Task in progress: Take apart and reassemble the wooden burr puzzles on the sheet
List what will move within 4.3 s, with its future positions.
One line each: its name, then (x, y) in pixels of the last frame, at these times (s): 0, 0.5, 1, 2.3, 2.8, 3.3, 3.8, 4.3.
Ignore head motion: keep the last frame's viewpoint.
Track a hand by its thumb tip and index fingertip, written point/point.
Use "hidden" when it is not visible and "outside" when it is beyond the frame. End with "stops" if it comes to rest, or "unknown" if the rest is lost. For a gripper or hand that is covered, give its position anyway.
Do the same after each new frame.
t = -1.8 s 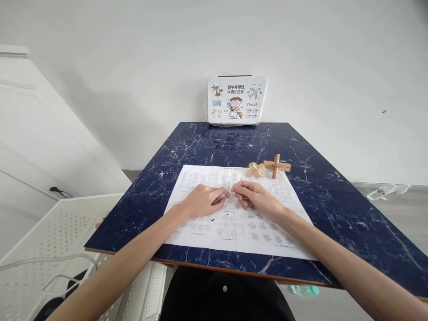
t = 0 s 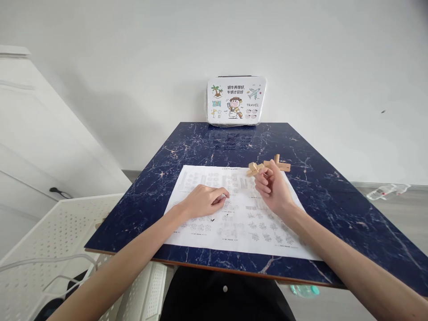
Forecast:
flat-slat wooden cross puzzle: (277, 164) (276, 164) (282, 162) (227, 194) (227, 192) (226, 187) stops
left hand: (224, 199)/(227, 199) (224, 199)/(227, 200) (224, 199)/(227, 199) (233, 217)/(235, 180) (231, 213)/(233, 178) (231, 214)/(228, 166) (231, 211)/(232, 175) (231, 207)/(230, 174)
right hand: (268, 159)/(263, 175) (282, 155)/(277, 170) (279, 157)/(280, 169) (236, 194)/(249, 212) (236, 192)/(250, 209) (237, 192)/(242, 202) (237, 193)/(234, 193) (237, 190)/(236, 190)

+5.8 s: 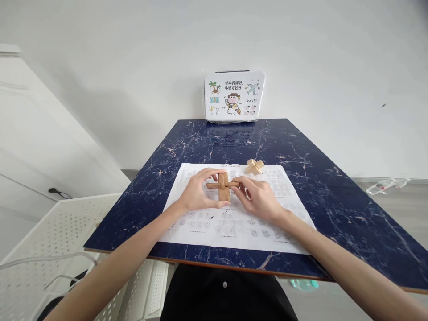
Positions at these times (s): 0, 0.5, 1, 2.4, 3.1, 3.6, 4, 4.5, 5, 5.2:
right hand: (234, 188)/(232, 186) (235, 185)/(234, 185) (236, 188)/(232, 187) (233, 185)/(231, 186) (231, 186)/(237, 192) (233, 190)/(234, 192) (244, 174)/(244, 179) (236, 184)/(235, 179) (231, 197)/(225, 195) (230, 199)/(224, 199)

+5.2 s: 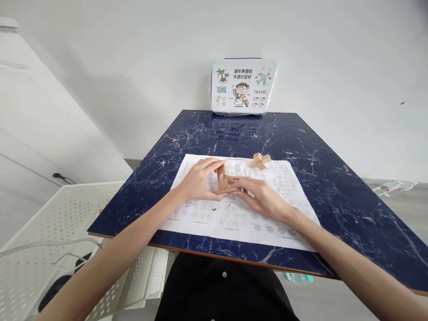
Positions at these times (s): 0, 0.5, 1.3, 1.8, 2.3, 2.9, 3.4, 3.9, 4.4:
flat-slat wooden cross puzzle: (224, 185) (224, 186) (231, 175) (232, 179) (233, 181) (230, 186) (212, 165) (195, 158) (190, 159)
left hand: (227, 197)/(231, 166) (225, 171)/(228, 171) (217, 162)/(218, 168) (229, 182)/(223, 180) (233, 190)/(232, 185) (234, 199)/(239, 182) (217, 173)/(211, 167) (199, 163)/(192, 161) (223, 183)/(218, 186)
right hand: (235, 192)/(228, 192) (235, 187)/(232, 190) (246, 170)/(246, 175) (243, 177)/(238, 174) (246, 175)/(239, 174) (242, 177)/(236, 177) (243, 180)/(238, 174) (243, 180)/(238, 175) (242, 181)/(237, 177)

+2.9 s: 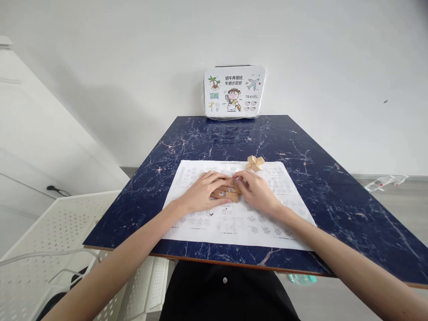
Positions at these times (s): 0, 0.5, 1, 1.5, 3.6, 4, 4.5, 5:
flat-slat wooden cross puzzle: (226, 191) (208, 170) (191, 164) (185, 165) stops
small pale wooden block burr puzzle: (255, 163) (255, 163) (255, 163) (255, 163) hidden (254, 163) (253, 164) (237, 171)
left hand: (231, 202)/(235, 185) (213, 177)/(207, 172) (195, 169)/(188, 167) (219, 187)/(214, 190) (221, 191)/(212, 198) (220, 191)/(211, 198) (220, 191)/(211, 198) (226, 193)/(220, 180)

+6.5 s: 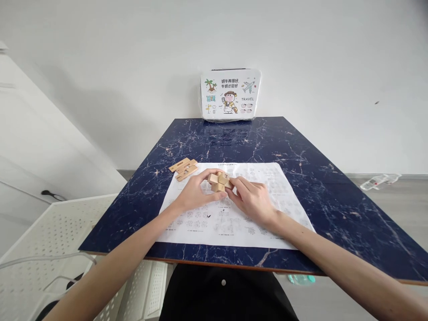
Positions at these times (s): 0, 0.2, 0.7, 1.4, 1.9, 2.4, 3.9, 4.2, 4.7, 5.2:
small pale wooden block burr puzzle: (220, 182) (221, 183) (220, 188) (219, 184) (220, 181) (220, 174) (216, 176) (213, 176) stops
left hand: (226, 193)/(224, 174) (227, 197)/(225, 176) (229, 205)/(232, 179) (228, 193)/(227, 180) (226, 189)/(224, 176) (216, 176)/(214, 164) (223, 189)/(218, 169) (219, 184)/(216, 168) (211, 185)/(215, 167) (214, 188)/(217, 170)
right hand: (227, 187)/(227, 187) (227, 190)/(229, 194) (228, 194)/(232, 207) (227, 191)/(224, 189) (228, 189)/(227, 188) (230, 183)/(230, 186) (235, 178)/(232, 175) (236, 179)/(234, 174) (227, 195)/(215, 181) (223, 200)/(212, 182)

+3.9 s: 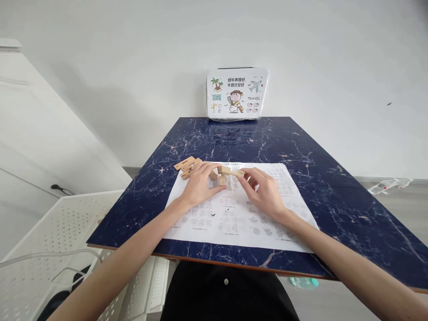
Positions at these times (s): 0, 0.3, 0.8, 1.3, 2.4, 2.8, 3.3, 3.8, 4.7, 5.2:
small pale wooden block burr puzzle: (221, 175) (218, 174) (218, 175) (216, 175) (201, 172) stops
left hand: (228, 187)/(224, 167) (224, 183)/(221, 166) (216, 184)/(220, 165) (219, 187)/(222, 168) (228, 196)/(230, 193) (226, 195)/(230, 192) (225, 195)/(228, 192) (224, 194)/(228, 193) (224, 194)/(227, 193) (190, 164)/(194, 166)
right hand: (240, 177)/(238, 174) (241, 178)/(239, 173) (232, 194)/(220, 179) (228, 198)/(217, 180) (237, 191)/(231, 195) stops

